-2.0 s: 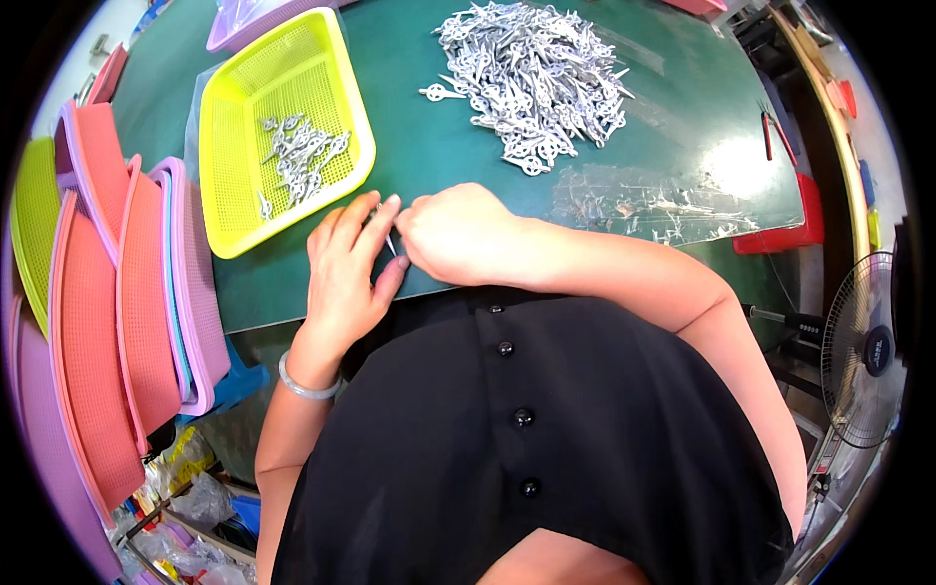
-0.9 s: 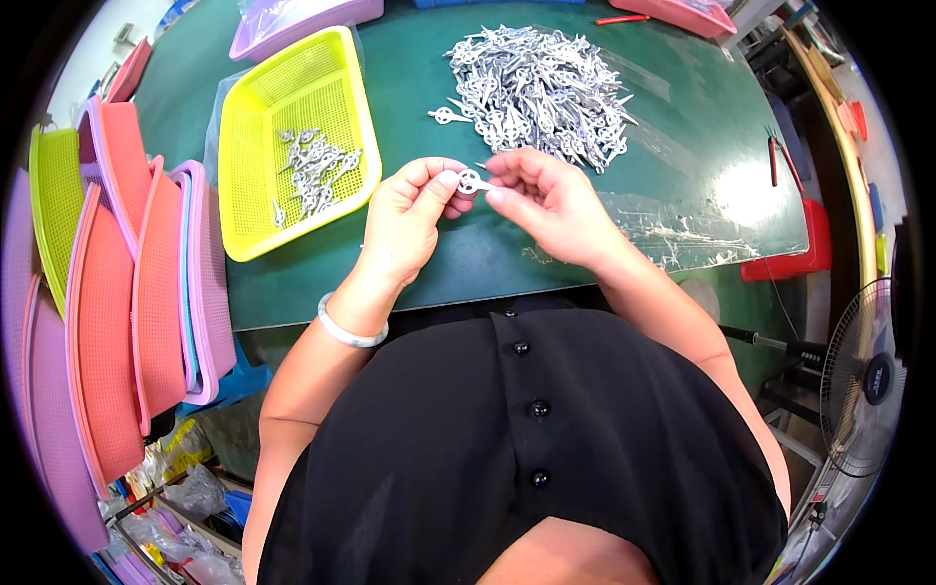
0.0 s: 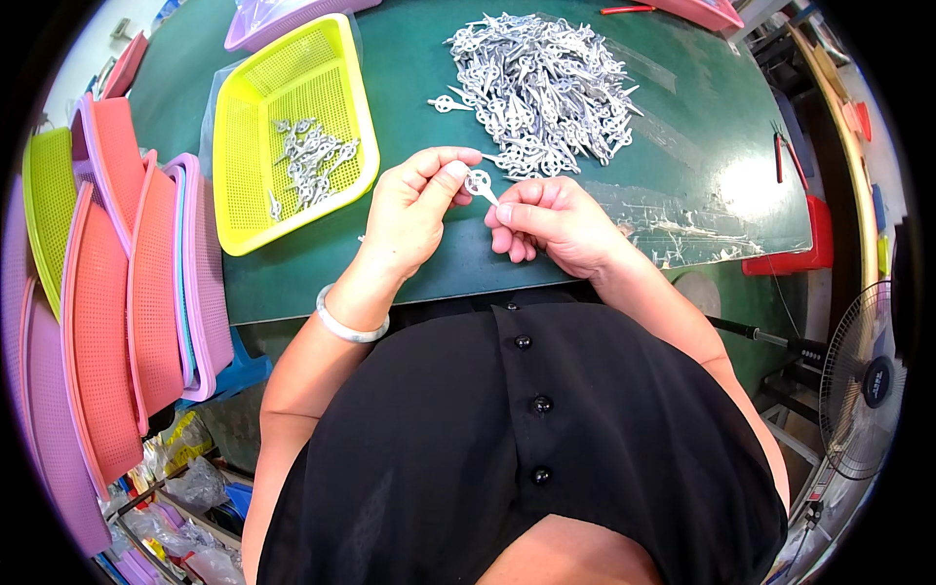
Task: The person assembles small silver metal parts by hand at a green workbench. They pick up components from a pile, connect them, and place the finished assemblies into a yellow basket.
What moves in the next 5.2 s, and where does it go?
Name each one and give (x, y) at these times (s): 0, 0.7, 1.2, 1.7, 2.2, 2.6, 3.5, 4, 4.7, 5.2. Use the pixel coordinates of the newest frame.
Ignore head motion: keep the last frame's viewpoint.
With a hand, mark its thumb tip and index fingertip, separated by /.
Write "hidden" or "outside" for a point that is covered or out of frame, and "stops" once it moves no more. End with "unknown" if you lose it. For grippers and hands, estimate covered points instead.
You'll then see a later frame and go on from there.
silver metal pointer part: (478, 183) (472, 190) (444, 210) hidden hidden hidden hidden hidden (426, 211) hidden
silver metal pointer part: hidden hidden hidden (499, 196) (484, 179) (485, 179) (484, 186) (485, 191) (474, 195) (453, 227)
left hand: (461, 166)/(478, 159) (454, 169)/(474, 160) (453, 170)/(466, 167) (489, 191)/(495, 192) (473, 178)/(475, 176) (473, 180)/(475, 181) (479, 185)/(481, 192) (471, 187)/(477, 199) (466, 199)/(468, 199) (444, 209)/(445, 212)
right hand: (500, 210)/(498, 226) (506, 210)/(509, 212) (552, 151)/(552, 146) (521, 177)/(512, 164) (502, 206)/(491, 223) (502, 207)/(496, 225) (494, 214)/(494, 235) (501, 220)/(499, 238) (491, 223)/(492, 243) (478, 243)/(486, 252)

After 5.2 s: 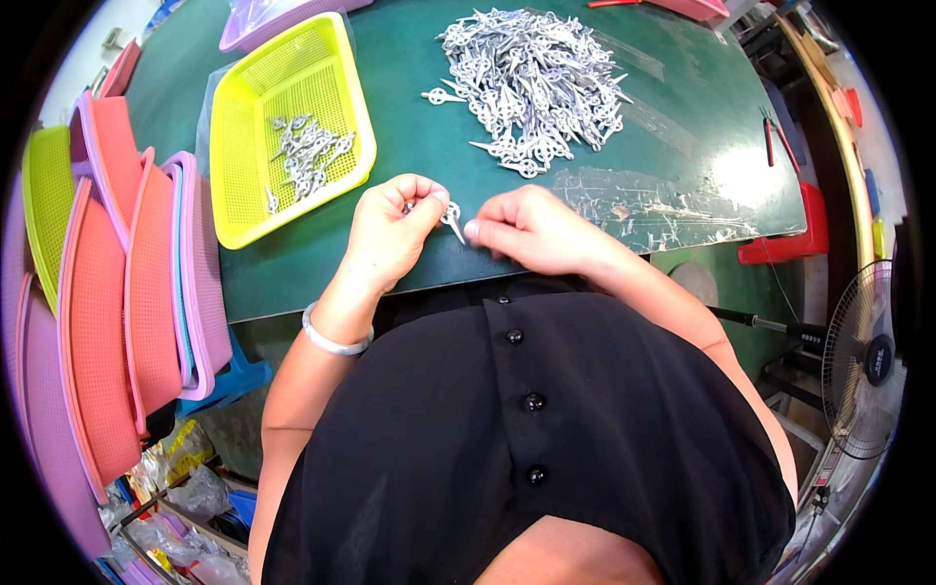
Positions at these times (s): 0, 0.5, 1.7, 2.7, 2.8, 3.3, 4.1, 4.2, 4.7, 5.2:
silver metal pointer part: (497, 148) (492, 159) (467, 179) (453, 194) (447, 193) hidden hidden hidden hidden hidden
silver metal pointer part: hidden hidden hidden hidden hidden (531, 147) (480, 174) (479, 175) stops
left hand: (441, 197)/(442, 201) (442, 183)/(438, 168) (445, 162)/(472, 168) (435, 166)/(461, 178) (428, 161)/(450, 178) (456, 173)/(465, 175) (462, 156)/(475, 162) (461, 156)/(475, 161) (451, 149)/(474, 158) (458, 158)/(481, 166)
right hand: (475, 229)/(484, 239) (515, 156)/(510, 151) (485, 210)/(482, 224) (494, 205)/(498, 207) (540, 149)/(534, 144) (541, 142)/(539, 138) (501, 191)/(496, 202) (501, 194)/(495, 207) (497, 197)/(492, 213) (490, 204)/(493, 208)

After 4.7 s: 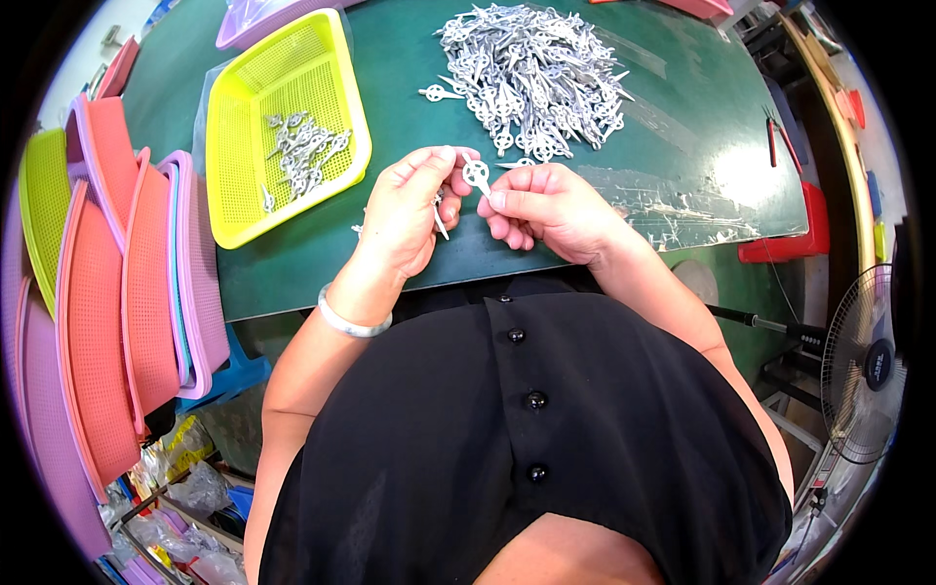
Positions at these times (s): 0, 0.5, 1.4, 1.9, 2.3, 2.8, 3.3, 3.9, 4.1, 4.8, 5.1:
silver metal pointer part: (477, 174) (471, 177) (437, 215) hidden hidden hidden hidden hidden hidden hidden hidden
silver metal pointer part: (522, 164) (522, 164) (505, 167) (496, 168) (480, 174) (477, 179) (478, 177) (438, 188) (443, 190) hidden hidden
left hand: (447, 148)/(471, 157) (454, 156)/(478, 165) (454, 172)/(464, 167) (477, 177)/(486, 186) (456, 156)/(471, 168) (456, 157)/(474, 169) (455, 157)/(475, 164) (437, 158)/(458, 167) (441, 164)/(458, 165) (434, 176)/(441, 166) (446, 159)/(453, 157)
right hand: (494, 196)/(489, 212) (487, 203)/(490, 207) (505, 156)/(508, 156) (515, 146)/(517, 161) (507, 190)/(498, 199) (500, 202)/(490, 213) (497, 201)/(493, 213) (512, 162)/(523, 159) (518, 153)/(521, 147) (489, 161)/(485, 155) (490, 174)/(489, 176)

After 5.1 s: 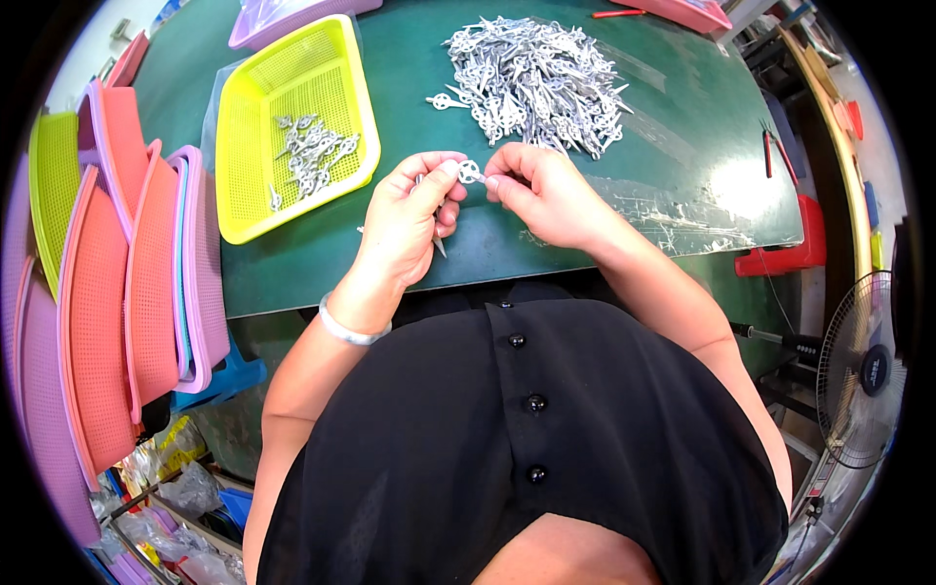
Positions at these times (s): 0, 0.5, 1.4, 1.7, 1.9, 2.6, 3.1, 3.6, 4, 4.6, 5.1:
silver metal pointer part: hidden hidden hidden hidden hidden (524, 148) (506, 207) (492, 173) (489, 175) (464, 185) (461, 193)
left hand: (452, 164)/(458, 163) (453, 164)/(473, 157) (452, 162)/(475, 167) (453, 162)/(474, 168) (449, 163)/(471, 169) (308, 100)/(301, 80) (500, 195)/(505, 193) (483, 170)/(486, 172) (469, 157)/(490, 164) (457, 158)/(477, 169) (463, 163)/(475, 165)
right hand: (493, 181)/(492, 183) (493, 192)/(490, 200) (487, 200)/(484, 206) (486, 201)/(483, 207) (484, 211)/(482, 219) (528, 167)/(538, 162) (532, 187)/(525, 180) (512, 197)/(497, 211) (508, 200)/(502, 212) (564, 142)/(564, 136) (547, 130)/(549, 124)

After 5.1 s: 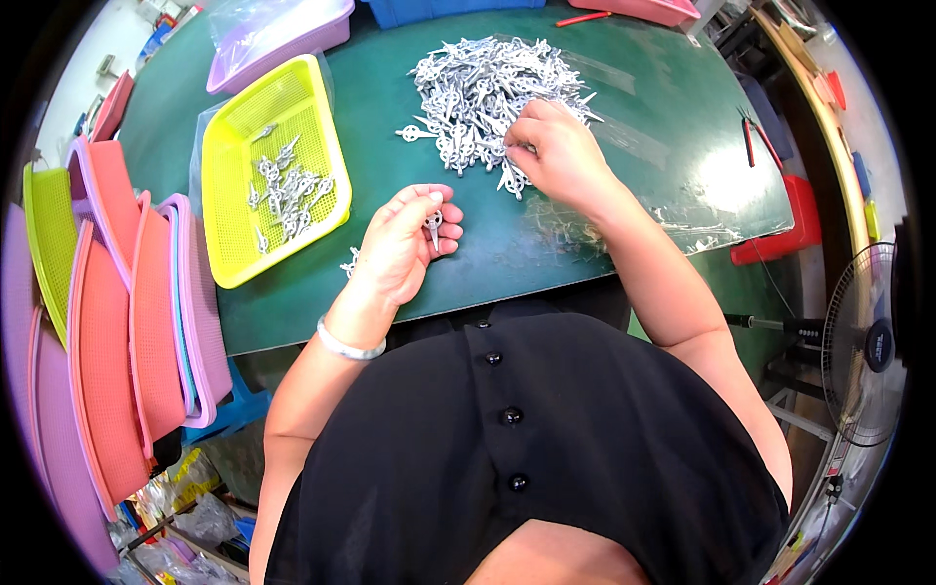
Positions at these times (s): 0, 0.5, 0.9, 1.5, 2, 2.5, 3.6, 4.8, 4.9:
silver metal pointer part: hidden (488, 208) (466, 185) (464, 190) (451, 202) (422, 217) hidden hidden hidden
silver metal pointer part: hidden hidden (483, 227) (483, 227) (483, 227) (483, 227) (463, 204) (435, 227) (436, 233)
left hand: (433, 195)/(446, 195) (475, 209)/(477, 210) (456, 193)/(458, 195) (443, 195)/(450, 201) (430, 186)/(462, 190) (417, 193)/(443, 197) (444, 194)/(456, 191) (428, 200)/(449, 197) (436, 203)/(452, 197)
right hand: (515, 151)/(516, 145) (510, 195)/(500, 184) (488, 209)/(480, 210) (479, 216)/(474, 227) (472, 230)/(474, 231) (514, 195)/(507, 191) (482, 230)/(473, 235) (540, 169)/(524, 164) (535, 170)/(518, 167)

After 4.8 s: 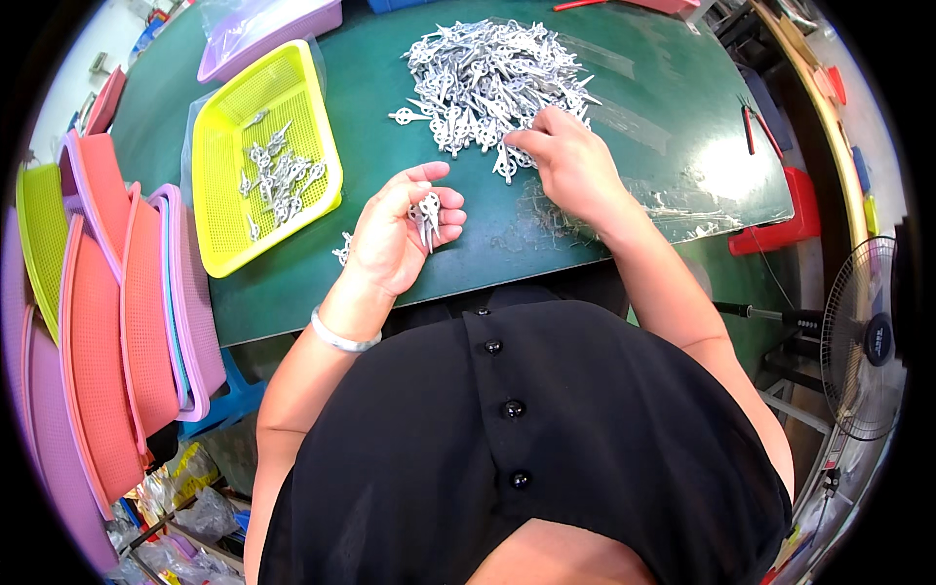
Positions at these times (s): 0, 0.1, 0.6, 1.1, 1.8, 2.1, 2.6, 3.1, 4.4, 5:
silver metal pointer part: hidden hidden (467, 171) (453, 183) (456, 189) (451, 191) (420, 217) hidden hidden hidden
silver metal pointer part: hidden hidden hidden hidden hidden hidden (531, 161) (515, 186) (467, 181) (467, 184)
silver metal pointer part: hidden hidden hidden hidden (509, 156) (509, 156) (509, 156) (495, 192) (490, 182) (490, 182)
left hand: (421, 183)/(443, 179) (430, 185)/(446, 180) (443, 181)/(452, 185) (432, 172)/(444, 174) (433, 173)/(450, 175) (434, 174)/(457, 176) (418, 178)/(435, 188) (454, 199)/(459, 197) (441, 175)/(453, 180) (435, 171)/(455, 182)
right hand: (537, 152)/(520, 146) (531, 153)/(514, 149) (500, 171)/(499, 165) (478, 201)/(469, 210) (475, 214)/(466, 228) (468, 215)/(467, 225) (544, 170)/(545, 163) (537, 186)/(534, 180) (487, 205)/(479, 222) (482, 211)/(480, 223)

